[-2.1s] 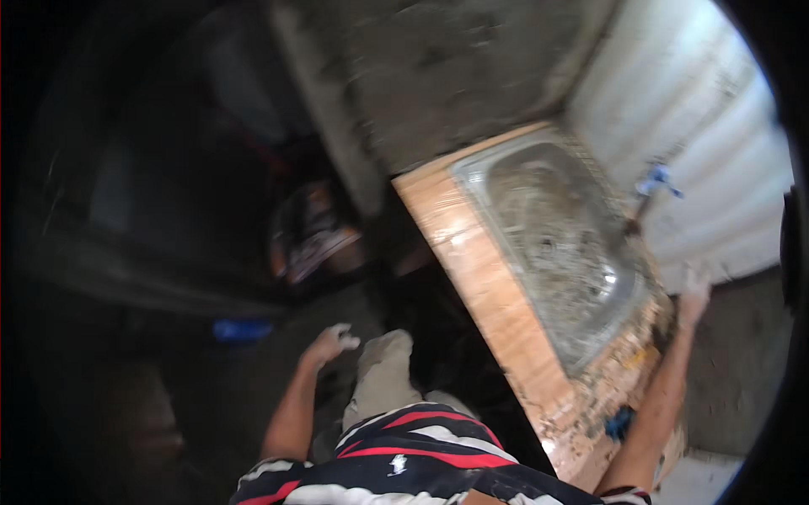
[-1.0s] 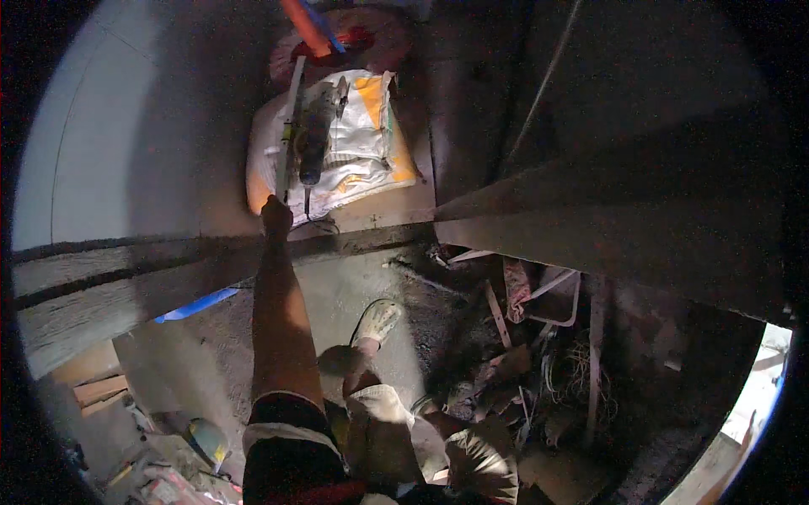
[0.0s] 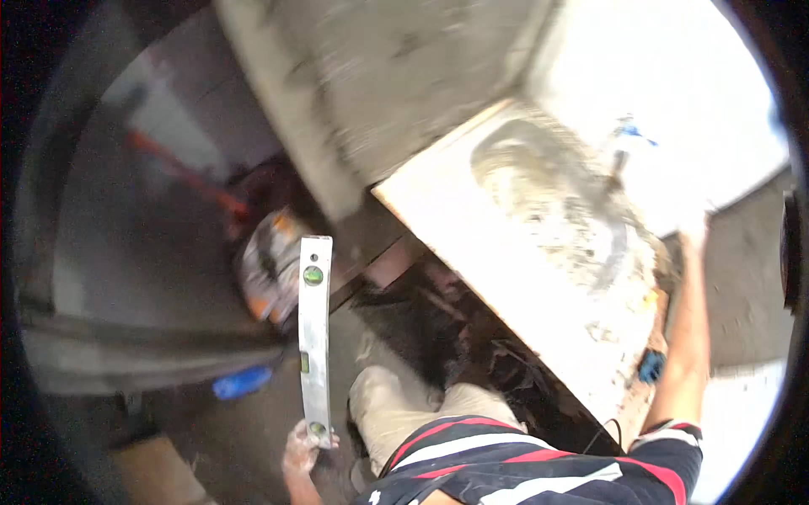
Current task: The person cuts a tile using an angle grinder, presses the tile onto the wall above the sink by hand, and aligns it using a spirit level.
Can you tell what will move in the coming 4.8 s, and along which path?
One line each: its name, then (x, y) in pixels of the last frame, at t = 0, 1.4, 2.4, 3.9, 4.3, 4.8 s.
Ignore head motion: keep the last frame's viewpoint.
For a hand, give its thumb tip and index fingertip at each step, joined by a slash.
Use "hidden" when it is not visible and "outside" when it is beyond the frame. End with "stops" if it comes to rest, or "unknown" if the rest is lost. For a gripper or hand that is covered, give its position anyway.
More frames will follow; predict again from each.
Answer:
silver spirit level: (313, 343) (751, 218) (733, 193) (752, 210) (755, 229) (755, 212)
white ribbed wall tile: (708, 139) (740, 150) (734, 148) (774, 172) stops
left hand: (320, 435)/(323, 421) (739, 189)/(746, 188) (728, 177)/(740, 184) (760, 231)/(755, 209) (760, 235)/(757, 216) (763, 150)/(750, 106)
right hand: (687, 215)/(690, 198) (753, 228)/(744, 230) (728, 207)/(729, 210) (763, 233)/(753, 220) (780, 221)/(770, 208) (749, 222)/(746, 215)

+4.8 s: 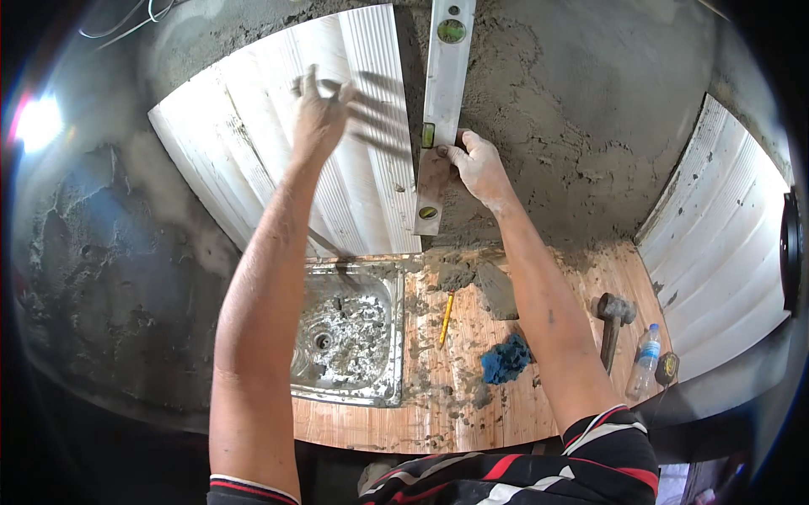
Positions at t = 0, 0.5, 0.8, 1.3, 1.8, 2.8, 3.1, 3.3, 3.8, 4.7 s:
silver spirit level: (440, 126) (424, 123) (424, 126) (424, 127) (450, 151) (429, 126) (402, 137) (398, 149) (327, 219) (301, 292)
left hand: (351, 87)/(314, 71) (321, 62)/(297, 19) (326, 55)/(298, 16) (318, 63)/(292, 21) (320, 61)/(289, 18) (317, 64)/(289, 20) (311, 60)/(290, 17) (308, 77)/(302, 69) (320, 193)/(327, 183) (315, 273)/(310, 251)
right hand: (438, 150)/(436, 144) (431, 146)/(438, 139) (429, 149)/(435, 140) (433, 150)/(439, 143) (469, 151)/(440, 151) (429, 139)/(439, 132) (403, 151)/(414, 143) (397, 171)/(406, 161) (340, 246)/(346, 236) (311, 233)/(342, 203)

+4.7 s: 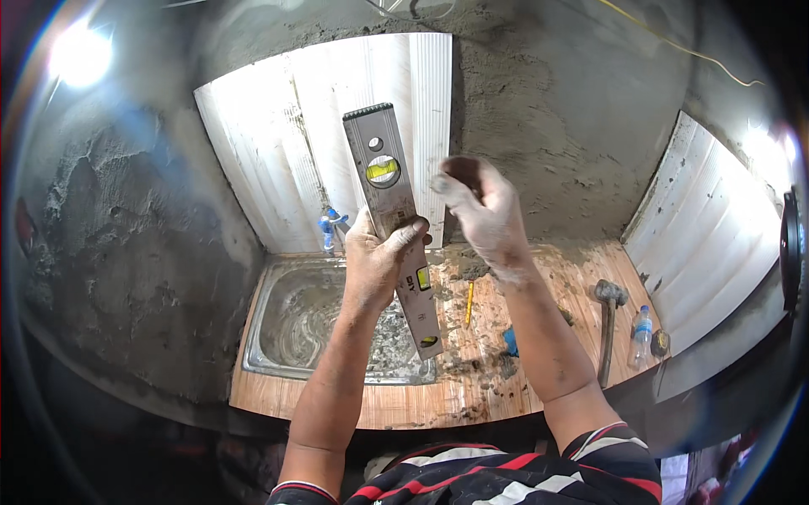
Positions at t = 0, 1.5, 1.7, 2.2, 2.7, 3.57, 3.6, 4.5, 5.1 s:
silver spirit level: (401, 240) (434, 177) (480, 148) (460, 136) (453, 140) stops
left hand: (420, 220)/(409, 208) (431, 127)/(428, 137) (429, 123)/(403, 108) (380, 57)/(383, 25) (383, 64)/(377, 25) (379, 66)/(373, 27) (379, 65)/(373, 26) (348, 50)/(369, 27) (339, 55)/(362, 29)
right hand: (432, 184)/(441, 171) (443, 220)/(437, 210) (485, 174)/(480, 169) (461, 157)/(459, 153) (457, 160)/(455, 154) stops

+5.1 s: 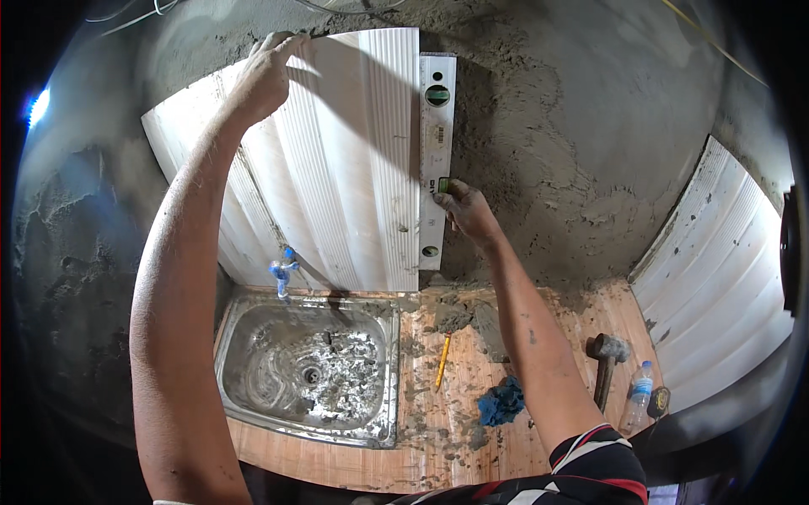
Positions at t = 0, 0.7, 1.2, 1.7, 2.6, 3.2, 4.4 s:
left hand: (278, 69)/(307, 33) (272, 72)/(304, 33) (267, 74)/(301, 34) (267, 78)/(299, 36) (274, 70)/(307, 34) (265, 69)/(300, 34) (335, 78)/(314, 31)

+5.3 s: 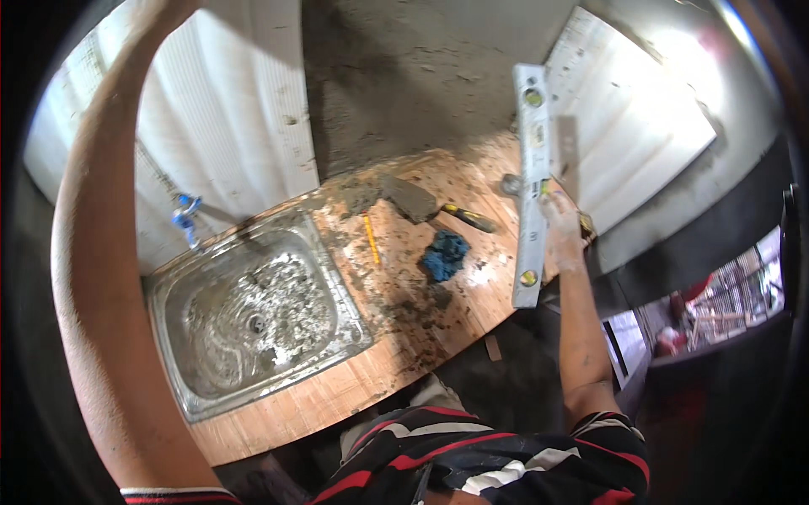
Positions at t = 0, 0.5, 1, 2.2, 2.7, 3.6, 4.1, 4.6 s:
silver spirit level: (535, 187) (517, 255) (508, 250) (490, 210) stops
white ribbed wall tile: (225, 101) (226, 106) (225, 96) hidden hidden (227, 83) (219, 100) (214, 88)
left hand: outside outside (174, 4)/outside unknown
right hand: (548, 198)/(546, 193) (524, 247)/(523, 249) (503, 248)/(506, 251) (310, 209)/(312, 211) (336, 196)/(337, 196) (312, 123)/(318, 121) (311, 122)/(318, 123) (309, 107)/(318, 106)

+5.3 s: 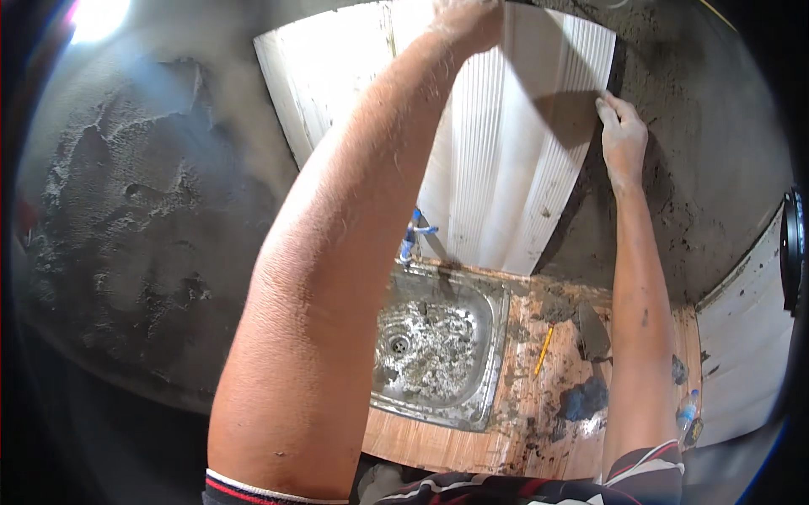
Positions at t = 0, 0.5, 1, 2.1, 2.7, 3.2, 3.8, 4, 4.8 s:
silver spirit level: (642, 385) (642, 385) (642, 385) (642, 385) (631, 425) (695, 390) (615, 161) (596, 153) (563, 144)
white ribbed wall tile: (499, 145) (490, 162) (484, 151) (480, 139) (495, 151) (487, 141) (489, 138) stops
left hand: (474, 3)/outside (482, 16)/outside (445, 6)/outside (467, 27)/outside (480, 37)/outside (478, 36)/outside (472, 41)/outside (475, 42)/outside (466, 39)/outside
right hand: (593, 98)/(595, 88) (599, 132)/(602, 123) (669, 379)/(667, 374) (649, 449)/(644, 447) (615, 416)/(630, 413) (683, 385)/(691, 376) (626, 180)/(623, 171) (603, 170)/(604, 161) (581, 165)/(579, 156)

